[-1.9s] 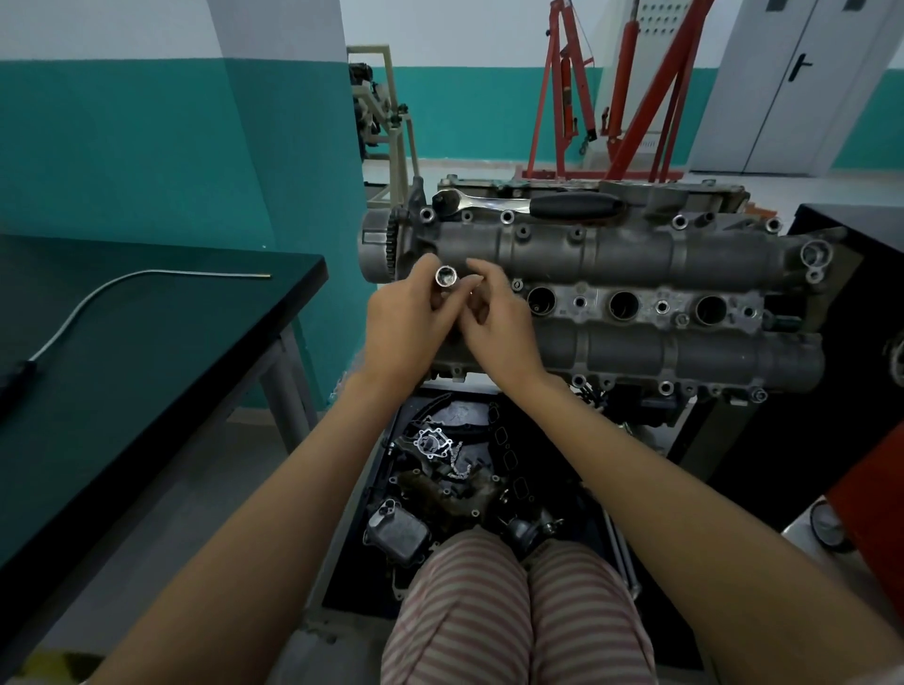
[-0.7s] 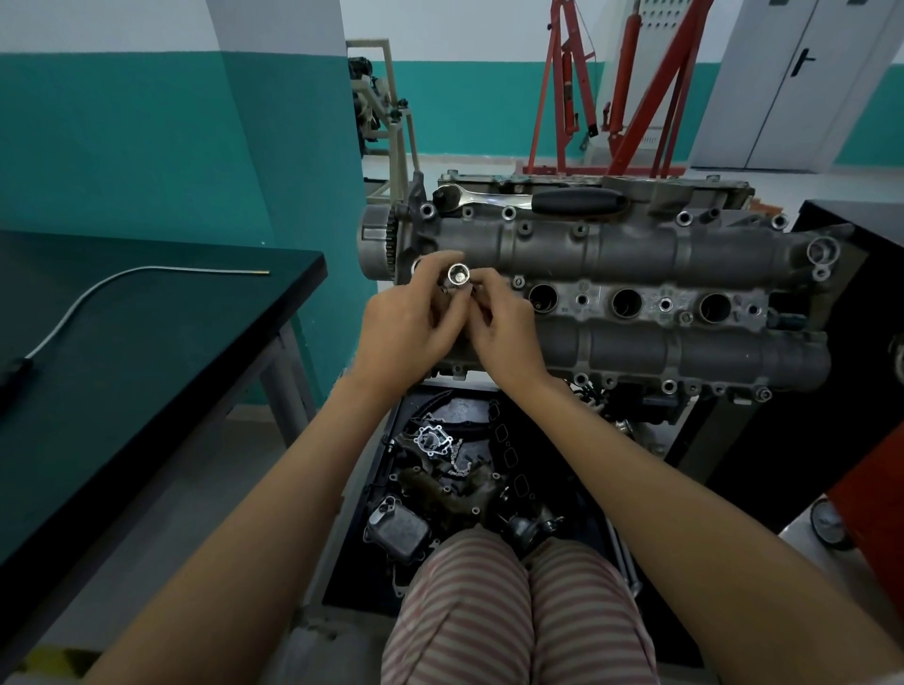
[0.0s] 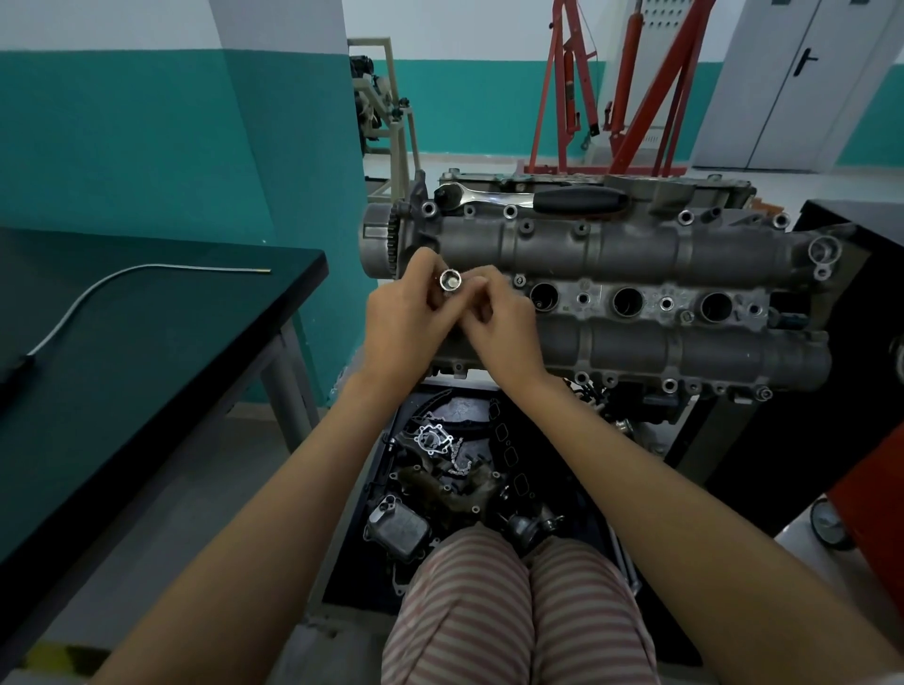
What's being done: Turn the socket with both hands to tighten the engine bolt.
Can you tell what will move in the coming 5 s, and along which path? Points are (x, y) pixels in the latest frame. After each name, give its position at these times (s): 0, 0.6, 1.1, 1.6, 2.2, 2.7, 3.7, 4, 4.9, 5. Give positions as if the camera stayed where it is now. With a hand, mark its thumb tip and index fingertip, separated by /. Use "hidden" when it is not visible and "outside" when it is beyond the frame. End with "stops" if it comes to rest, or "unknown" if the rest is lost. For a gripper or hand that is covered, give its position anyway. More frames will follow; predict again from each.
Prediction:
left hand: (476, 278)/(443, 283) (471, 287)/(458, 268) (471, 277)/(439, 288) (474, 274)/(434, 288) (469, 280)/(462, 266) (463, 287)/(464, 258) (467, 278)/(441, 284) (471, 284)/(453, 268) stops
right hand: (453, 298)/(456, 280) (462, 291)/(460, 289) (458, 290)/(465, 291) (455, 290)/(467, 292) (459, 294)/(458, 265) (456, 291)/(449, 276) (451, 295)/(460, 260) (460, 291)/(453, 280) (460, 293)/(460, 292) (462, 291)/(456, 279)

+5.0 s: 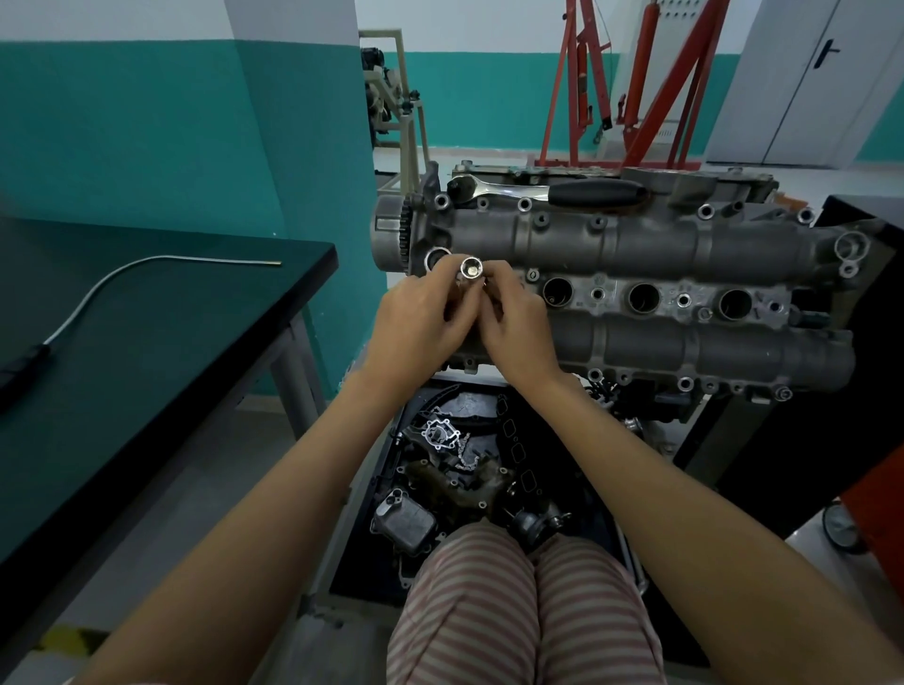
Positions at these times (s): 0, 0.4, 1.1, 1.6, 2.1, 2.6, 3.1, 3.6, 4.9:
left hand: (479, 280)/(469, 266) (483, 278)/(470, 260) (489, 272)/(455, 283) (492, 273)/(464, 272) (490, 272)/(459, 288) (487, 272)/(456, 285) stops

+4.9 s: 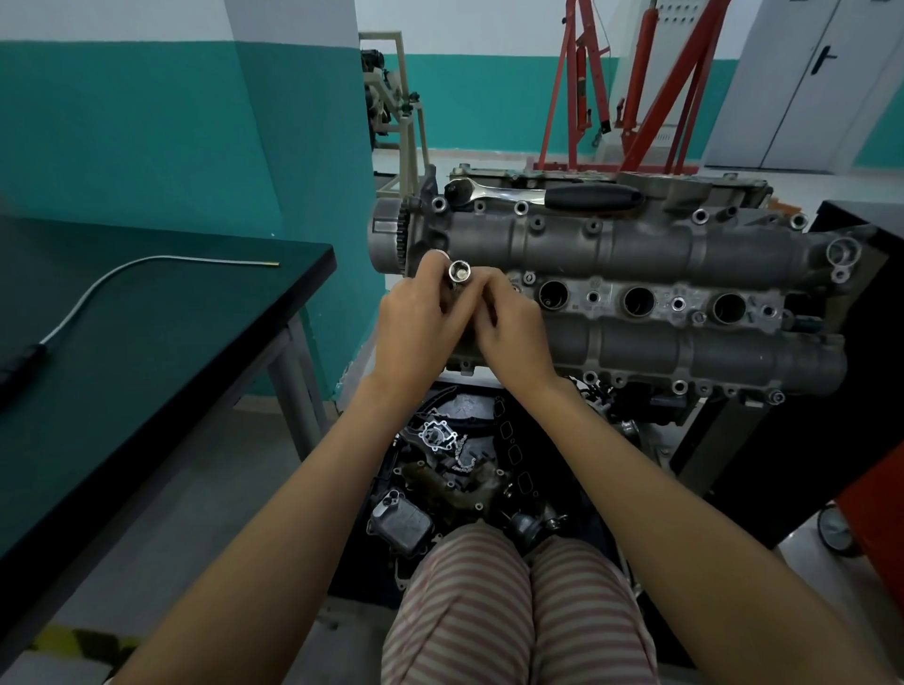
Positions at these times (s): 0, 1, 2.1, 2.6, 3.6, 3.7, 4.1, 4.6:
left hand: (478, 274)/(450, 284) (485, 277)/(456, 284) (473, 283)/(467, 263) (473, 283)/(466, 271) (469, 277)/(457, 275) (476, 277)/(448, 287) stops
right hand: (472, 291)/(461, 280) (467, 290)/(466, 289) (471, 291)/(464, 280) (471, 290)/(462, 274) (470, 288)/(466, 265) (462, 293)/(473, 267) (468, 291)/(469, 258) (462, 296)/(462, 270)

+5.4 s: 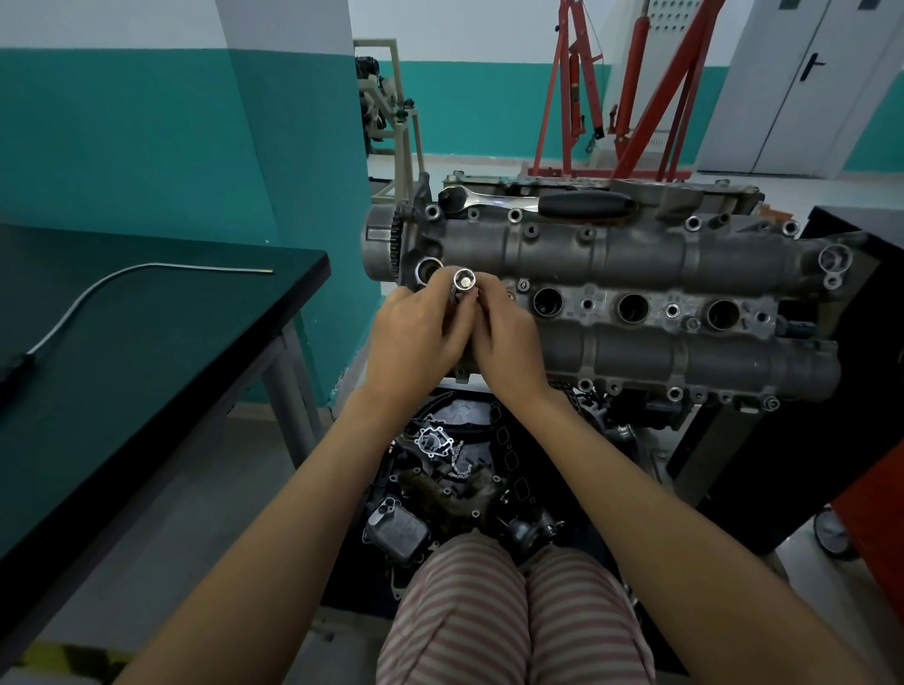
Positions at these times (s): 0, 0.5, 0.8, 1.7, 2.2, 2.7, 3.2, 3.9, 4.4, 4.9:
left hand: (467, 287)/(458, 283) (465, 285)/(457, 283) (479, 286)/(456, 285) (475, 287)/(445, 300) stops
right hand: (467, 296)/(457, 280) (468, 297)/(461, 282) (463, 299)/(465, 299) (461, 302)/(465, 282) (460, 300)/(464, 287) (457, 300)/(463, 286) (460, 300)/(466, 279) (464, 300)/(460, 295) (464, 296)/(471, 298) (459, 300)/(472, 295)

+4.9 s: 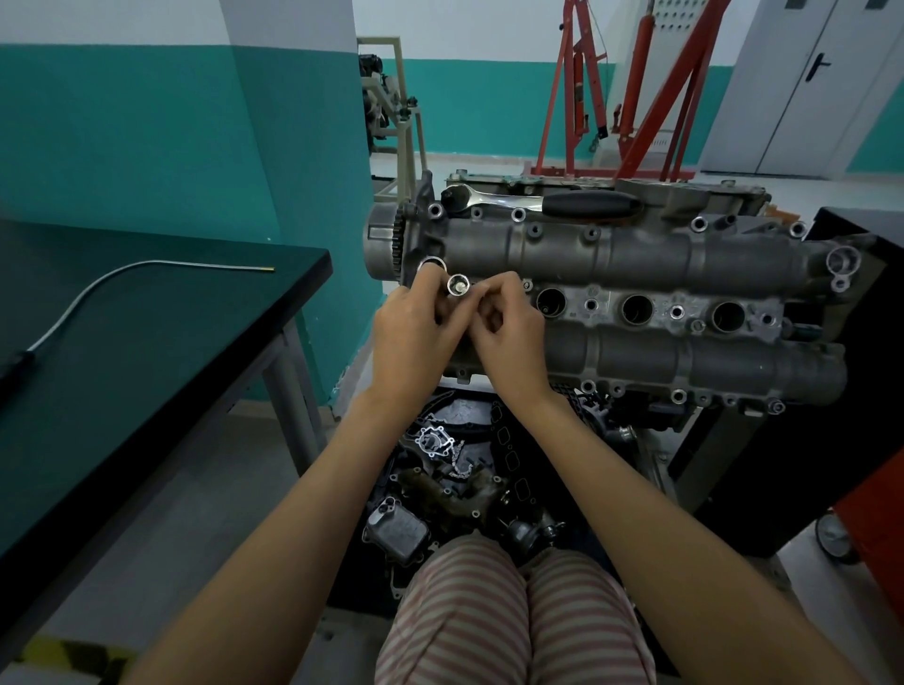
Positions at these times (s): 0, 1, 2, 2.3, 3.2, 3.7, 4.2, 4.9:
left hand: (475, 287)/(444, 302) (480, 284)/(447, 303) (479, 283)/(446, 300) (464, 284)/(457, 283) (478, 286)/(463, 271) (478, 285)/(465, 258) (478, 287)/(463, 261) (454, 244)/(478, 230)
right hand: (462, 299)/(475, 294) (458, 300)/(467, 287) (460, 301)/(462, 293) (467, 295)/(458, 264) (469, 296)/(467, 294) (467, 296)/(460, 291) (472, 296)/(470, 297) (461, 292)/(466, 261)

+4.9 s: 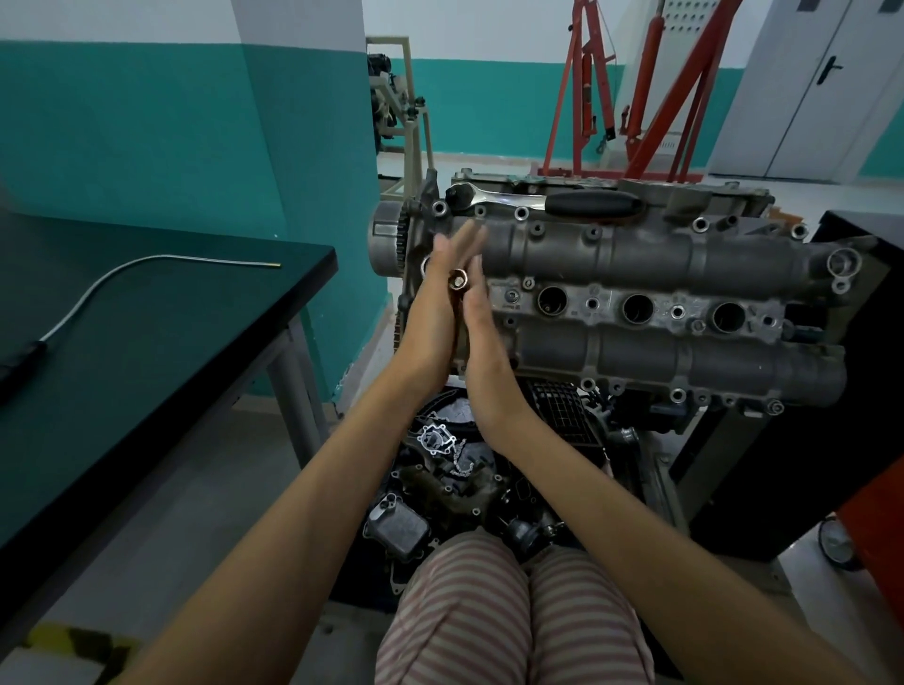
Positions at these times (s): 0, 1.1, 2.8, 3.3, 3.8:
left hand: (456, 240)/(481, 227) (453, 248)/(493, 242) (445, 295)/(470, 272) (438, 297)/(464, 266) (424, 283)/(447, 258)
right hand: (463, 288)/(468, 257) (456, 315)/(470, 282) (523, 185)/(524, 175) (498, 213)/(500, 186) (508, 209)/(491, 194)

